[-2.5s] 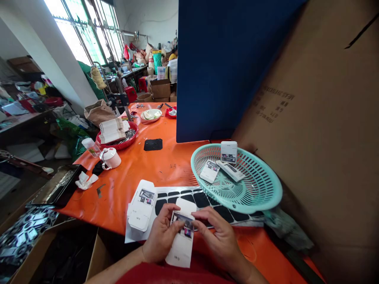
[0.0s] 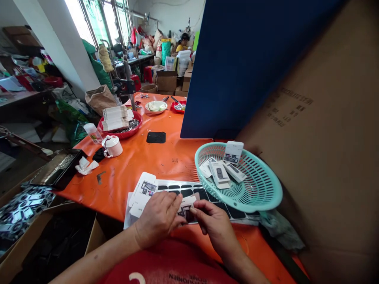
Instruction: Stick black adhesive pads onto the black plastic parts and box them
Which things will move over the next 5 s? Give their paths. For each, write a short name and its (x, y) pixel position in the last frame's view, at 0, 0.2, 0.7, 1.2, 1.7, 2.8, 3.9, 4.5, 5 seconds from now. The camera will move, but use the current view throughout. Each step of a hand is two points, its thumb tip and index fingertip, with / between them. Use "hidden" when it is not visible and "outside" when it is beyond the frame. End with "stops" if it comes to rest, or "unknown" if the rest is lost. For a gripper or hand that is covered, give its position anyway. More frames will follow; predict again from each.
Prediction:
small white printed carton: (187, 208) (188, 213) (182, 230) (176, 235) (178, 233) (248, 171) (231, 190) stops
small white printed carton: (144, 193) (144, 193) (144, 193) (144, 193) (144, 193) (143, 195) (185, 202) (185, 229) (180, 247)
left hand: (183, 216)/(183, 197) (184, 221)/(187, 213) (186, 225)/(181, 214) (178, 213)/(176, 204) (177, 212)/(177, 210) (136, 190)/(132, 182) (181, 213)/(181, 193) (187, 223)/(183, 210) (182, 219)/(177, 222)
right hand: (190, 207)/(192, 211) (189, 209)/(188, 213) (194, 218)/(190, 216) (190, 221)/(187, 212) (186, 218)/(186, 217) (235, 188)/(247, 175) (187, 203)/(188, 209) (197, 215)/(193, 217) (190, 226)/(187, 224)

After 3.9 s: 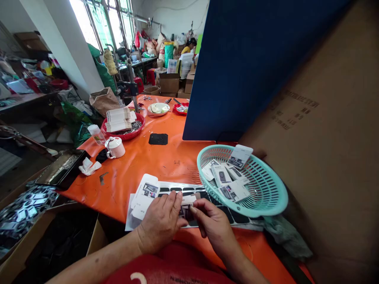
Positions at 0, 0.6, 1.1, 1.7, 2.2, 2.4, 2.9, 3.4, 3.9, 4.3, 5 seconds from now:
small white printed carton: (187, 205) (187, 233) (182, 250) (181, 250) (220, 177) (224, 175) stops
small white printed carton: (146, 195) (146, 195) (146, 195) (146, 195) (146, 197) (147, 196) (182, 203) (181, 219) (178, 238) (176, 243) (176, 249)
left hand: (183, 216)/(183, 195) (189, 226)/(185, 212) (184, 221)/(179, 224) (183, 224)/(175, 231) (142, 192)/(136, 180) (142, 188)/(141, 183) (170, 211)/(176, 205) (184, 222)/(186, 214) (182, 217)/(174, 221) (178, 218)/(177, 223) (170, 221)/(175, 224)
right hand: (189, 206)/(191, 212) (199, 219)/(195, 220) (192, 229)/(189, 228) (191, 234)/(186, 235) (243, 191)/(251, 179) (217, 199)/(214, 194) (182, 211)/(187, 210) (185, 213)/(186, 216) (187, 225)/(188, 234) (188, 227)/(186, 226) (186, 235)/(182, 230)

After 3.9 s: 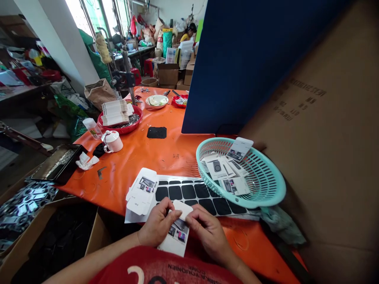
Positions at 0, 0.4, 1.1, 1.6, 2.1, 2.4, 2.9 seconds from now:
small white printed carton: (176, 229) (175, 234) (175, 239) (234, 167) (234, 170) stops
small white printed carton: (143, 190) (143, 190) (143, 190) (141, 189) (171, 200) (173, 215) (187, 218)
left hand: (180, 209)/(173, 214) (177, 211)/(176, 215) (168, 214)/(174, 216) (136, 184)/(135, 183) (163, 211)/(168, 208) (166, 219)/(170, 210) (187, 230)/(184, 209)
right hand: (186, 217)/(187, 225) (187, 219)/(185, 218) (184, 227)/(181, 222) (220, 188)/(221, 179) (177, 218)/(174, 204) (178, 218)/(181, 208) (190, 214)/(197, 209)

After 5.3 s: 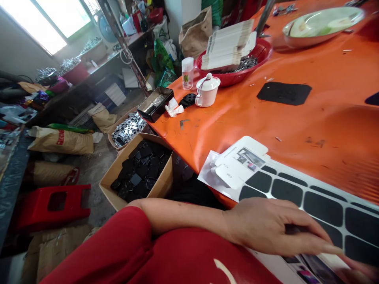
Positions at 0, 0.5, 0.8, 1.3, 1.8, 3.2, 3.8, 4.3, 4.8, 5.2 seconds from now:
small white printed carton: (299, 268) (281, 255) outside hidden hidden hidden hidden hidden hidden hidden
small white printed carton: (242, 162) (242, 162) (241, 162) (308, 212) (336, 242) (287, 268) (285, 268) (273, 259) outside outside
small white printed carton: hidden hidden hidden (243, 161) (243, 161) (243, 161) (243, 161) (243, 161) (247, 160) (330, 234)
left hand: (330, 252)/(333, 250) (324, 255)/(311, 232) (237, 161)/(226, 145) (291, 203)/(300, 211) (317, 229)/(367, 249) (333, 259)/(326, 248) (367, 265)/(338, 257) (315, 251)/(306, 233) (239, 155)/(238, 135) (303, 228)/(353, 229)

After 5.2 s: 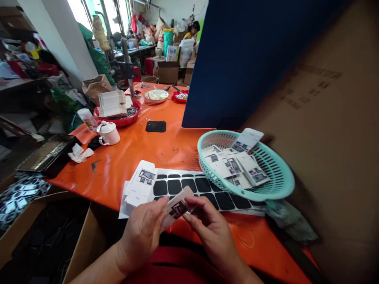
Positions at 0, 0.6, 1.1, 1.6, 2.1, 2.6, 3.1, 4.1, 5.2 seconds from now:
small white printed carton: (176, 207) (186, 217) (180, 243) (179, 248) (178, 255) (178, 252) (175, 258) (245, 170) (239, 178)
small white printed carton: (142, 182) (142, 182) (142, 182) (142, 182) (142, 182) (142, 182) (142, 182) (140, 181) (183, 213)
left hand: (164, 215)/(171, 201) (185, 232)/(189, 205) (182, 227)/(180, 224) (184, 219)/(181, 208) (185, 228)/(183, 231) (184, 223)/(179, 226) (178, 227)/(178, 234) (132, 182)/(129, 170) (168, 214)/(173, 204)
right hand: (184, 212)/(184, 201) (189, 223)/(189, 227) (196, 227)/(190, 220) (197, 240)/(199, 222) (189, 235)/(191, 231) (187, 227)/(188, 234) (192, 243)/(184, 238) (244, 184)/(249, 170) (189, 209)/(190, 197)

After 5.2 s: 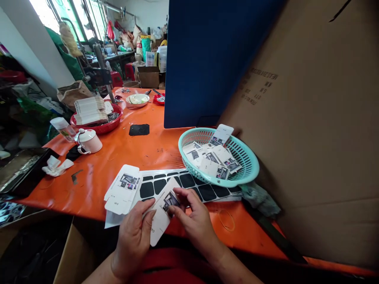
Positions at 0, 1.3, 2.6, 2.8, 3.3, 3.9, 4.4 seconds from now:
small white printed carton: (164, 210) (167, 233) (163, 250) (160, 250) (161, 249) (222, 158) (222, 158)
small white printed carton: (125, 188) (125, 188) (125, 188) (125, 188) (125, 188) (123, 192) (157, 204)
left hand: (151, 213)/(155, 203) (165, 222)/(169, 205) (166, 215)/(162, 221) (164, 216)/(163, 224) (163, 233)/(162, 214) (114, 186)/(115, 180) (147, 215)/(151, 201)
right hand: (171, 205)/(172, 194) (179, 215)/(176, 208) (172, 223)/(171, 223) (171, 224)/(172, 227) (172, 226)/(173, 226) (196, 190)/(194, 181) (163, 208)/(162, 195)

